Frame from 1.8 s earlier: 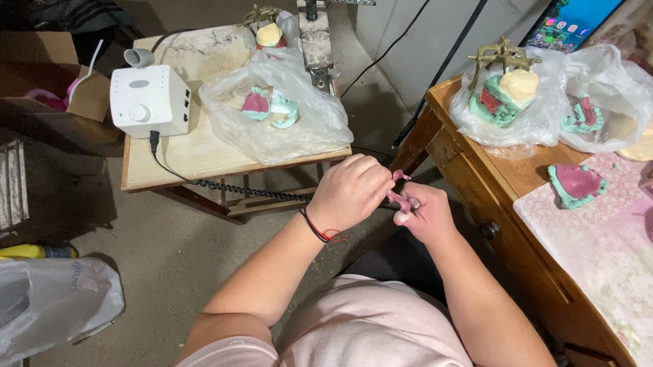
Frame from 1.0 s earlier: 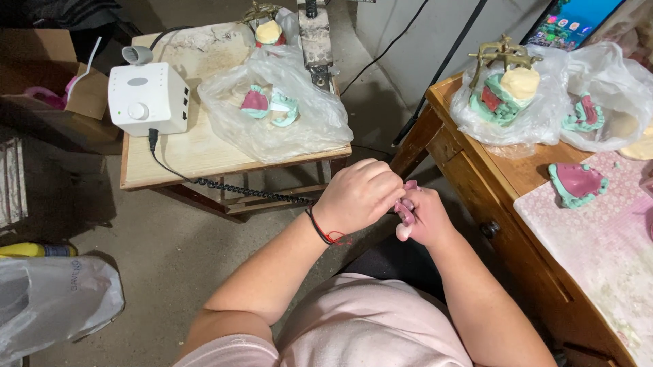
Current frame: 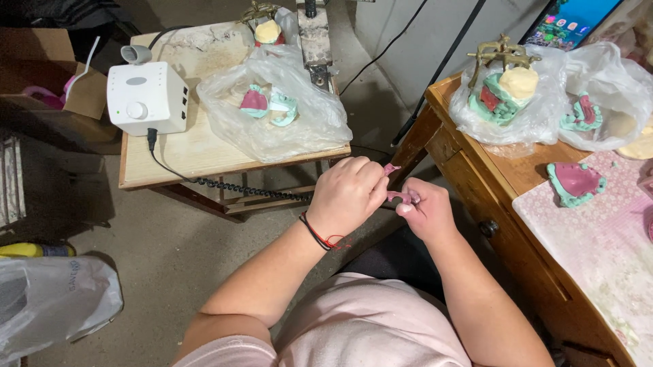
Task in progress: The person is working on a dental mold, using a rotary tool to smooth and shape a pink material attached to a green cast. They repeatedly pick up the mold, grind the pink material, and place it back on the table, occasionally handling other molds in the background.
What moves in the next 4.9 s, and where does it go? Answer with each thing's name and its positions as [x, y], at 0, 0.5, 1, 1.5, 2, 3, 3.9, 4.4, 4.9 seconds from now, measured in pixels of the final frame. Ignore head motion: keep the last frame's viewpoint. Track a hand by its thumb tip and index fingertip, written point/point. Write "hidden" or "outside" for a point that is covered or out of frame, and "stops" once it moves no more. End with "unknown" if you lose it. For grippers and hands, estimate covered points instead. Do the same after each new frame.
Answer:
pink horseshoe-shaped denture base: [390, 187] [381, 180] [400, 194] [403, 198] stops
rotary handpiece with coiled cord: [415, 201] [428, 194] [431, 193] [412, 199] [414, 203] [422, 205] [420, 204] stops
left hand: [380, 174]/[374, 183] [377, 175]/[366, 182] [394, 200]/[395, 191] [397, 203]/[402, 194] [398, 205]/[404, 196] [398, 210]/[404, 204] [395, 206]/[403, 201] [395, 204]/[400, 199] [392, 208]/[397, 204]
right hand: [393, 206]/[409, 204] [400, 185]/[393, 188] [403, 187]/[400, 201] [394, 202]/[391, 206] [394, 203]/[395, 210] [392, 212]/[405, 210] [390, 206]/[405, 208] [387, 201]/[405, 205] [384, 204]/[411, 204]

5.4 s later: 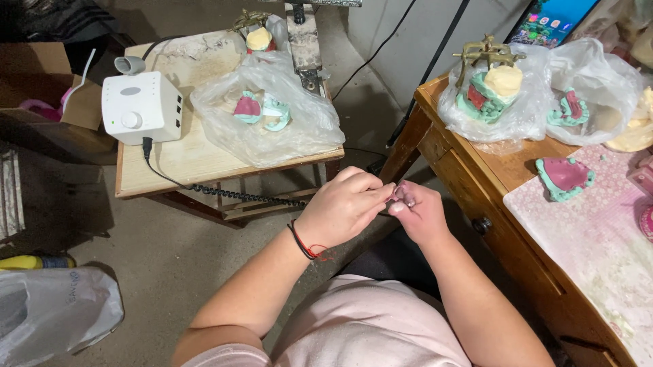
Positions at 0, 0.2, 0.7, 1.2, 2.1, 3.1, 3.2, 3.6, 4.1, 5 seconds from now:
pink horseshoe-shaped denture base: [395, 194] [394, 197] [391, 196] [390, 192] [395, 189] [393, 183] [392, 181] [391, 178] [395, 183] [396, 189]
left hand: [385, 202]/[392, 191] [385, 202]/[391, 194] [382, 195]/[384, 193] [385, 195]/[381, 192] [380, 196]/[384, 196] [380, 198]/[389, 183] [383, 198]/[390, 180] [388, 196]/[392, 177] [390, 199]/[396, 179] [387, 205]/[396, 189]
right hand: [382, 204]/[399, 206] [374, 205]/[395, 209] [378, 201]/[391, 205] [380, 200]/[390, 202] [377, 199]/[391, 209] [383, 198]/[403, 205] [382, 197]/[403, 206] [385, 196]/[401, 211] [382, 200]/[397, 206] [376, 207]/[384, 201]

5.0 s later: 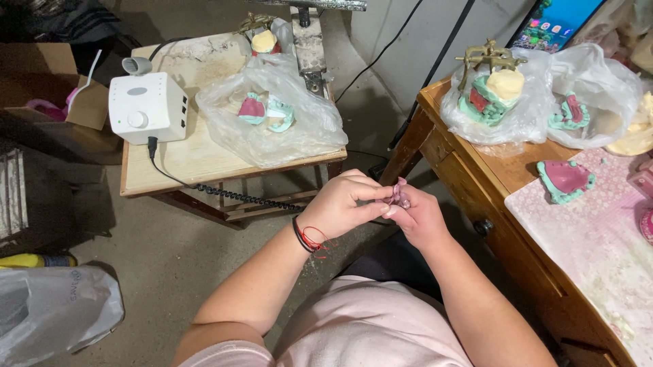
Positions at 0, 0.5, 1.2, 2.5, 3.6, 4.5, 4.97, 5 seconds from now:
pink horseshoe-shaped denture base: [397, 191] [394, 189] [378, 207] [375, 199] [372, 188] [378, 200] stops
left hand: [387, 206]/[396, 191] [383, 208]/[392, 169] [381, 205]/[389, 198] [373, 193]/[378, 186] [371, 185]/[374, 185] [378, 200]/[383, 195] stops
right hand: [377, 208]/[384, 203] [380, 203]/[394, 211] [384, 206]/[389, 218] [375, 205]/[397, 215] [379, 197]/[395, 207] [372, 211]/[394, 215] stops

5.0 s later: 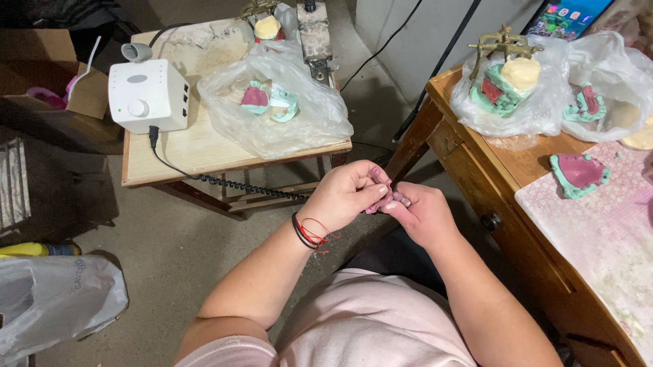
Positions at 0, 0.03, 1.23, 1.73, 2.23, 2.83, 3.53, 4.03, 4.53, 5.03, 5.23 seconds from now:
pink horseshoe-shaped denture base: [384, 191] [384, 191] [384, 186] [385, 184] [386, 180] [387, 177] [388, 175] stops
left hand: [386, 190]/[390, 184] [387, 190]/[390, 184] [386, 185]/[389, 180] [388, 184]/[390, 179] [388, 179]/[390, 173] [387, 175]/[387, 169] [389, 173]/[392, 170] [389, 167]/[392, 163] [390, 165]/[393, 162] [390, 165]/[389, 161] [392, 172]/[384, 161]
right hand: [380, 202]/[402, 209] [380, 201]/[402, 210] [379, 206]/[401, 210] [373, 207]/[395, 211] [374, 205]/[395, 212] [376, 201]/[393, 210] [376, 201]/[395, 211] [378, 198]/[394, 212] [378, 195]/[388, 205] [382, 194]/[391, 220] [387, 189]/[393, 218]

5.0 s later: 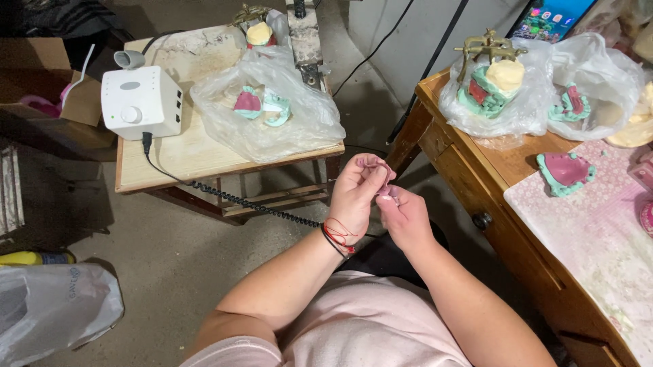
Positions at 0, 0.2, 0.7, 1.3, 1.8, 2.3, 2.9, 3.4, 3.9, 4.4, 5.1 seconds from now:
pink horseshoe-shaped denture base: [384, 171] [381, 173] [374, 173] [382, 177] [384, 180] [388, 184] [383, 183] [379, 184] stops
left hand: [383, 167]/[383, 163] [386, 173]/[377, 162] [388, 182]/[387, 164] [392, 181]/[388, 167] [393, 180]/[389, 167] [393, 186]/[390, 171] [385, 179]/[386, 170] [381, 177]/[382, 170] stops
right hand: [376, 195]/[386, 221] [381, 191]/[387, 219] [384, 193]/[388, 220] [391, 189]/[391, 220] [385, 194]/[397, 211] [381, 199]/[398, 209] [377, 201]/[398, 209] [377, 198]/[399, 209] [377, 200]/[400, 209] [382, 204]/[400, 214] [384, 208]/[401, 214]

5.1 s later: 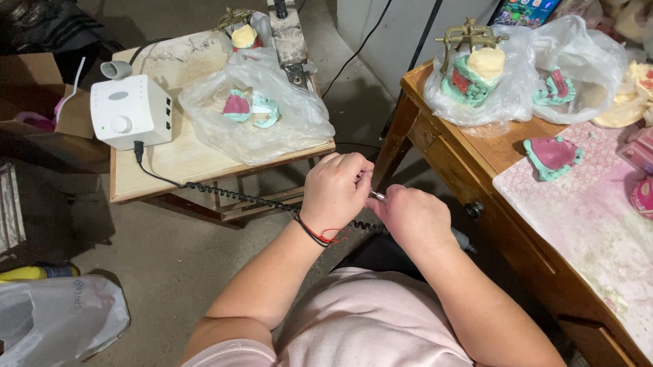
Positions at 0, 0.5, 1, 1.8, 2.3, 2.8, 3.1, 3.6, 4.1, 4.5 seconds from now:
pink horseshoe-shaped denture base: [365, 178] [364, 176] [367, 177] [366, 180] [370, 180] [370, 176] [367, 176] [377, 189] [382, 183] [385, 198]
rotary handpiece with coiled cord: [393, 203] [393, 192] [394, 193] [393, 193] [391, 195] [389, 197] [386, 195] [409, 188] [399, 196] [402, 195]
left hand: [366, 173]/[367, 169] [364, 169]/[366, 163] [366, 174]/[369, 165] [373, 180]/[378, 171] [371, 176]/[369, 165] [367, 170]/[365, 161] [363, 171]/[362, 163] [379, 190]/[380, 187] [376, 189]/[376, 202] [378, 196]/[377, 211]
right hand: [376, 203]/[393, 208] [376, 192]/[396, 197] [373, 193]/[396, 198] [378, 196]/[398, 202] [369, 192]/[392, 207] [366, 197]/[393, 207] [366, 196]/[391, 209] [381, 180]/[397, 187] [383, 194]/[394, 201] [376, 200]/[388, 198]

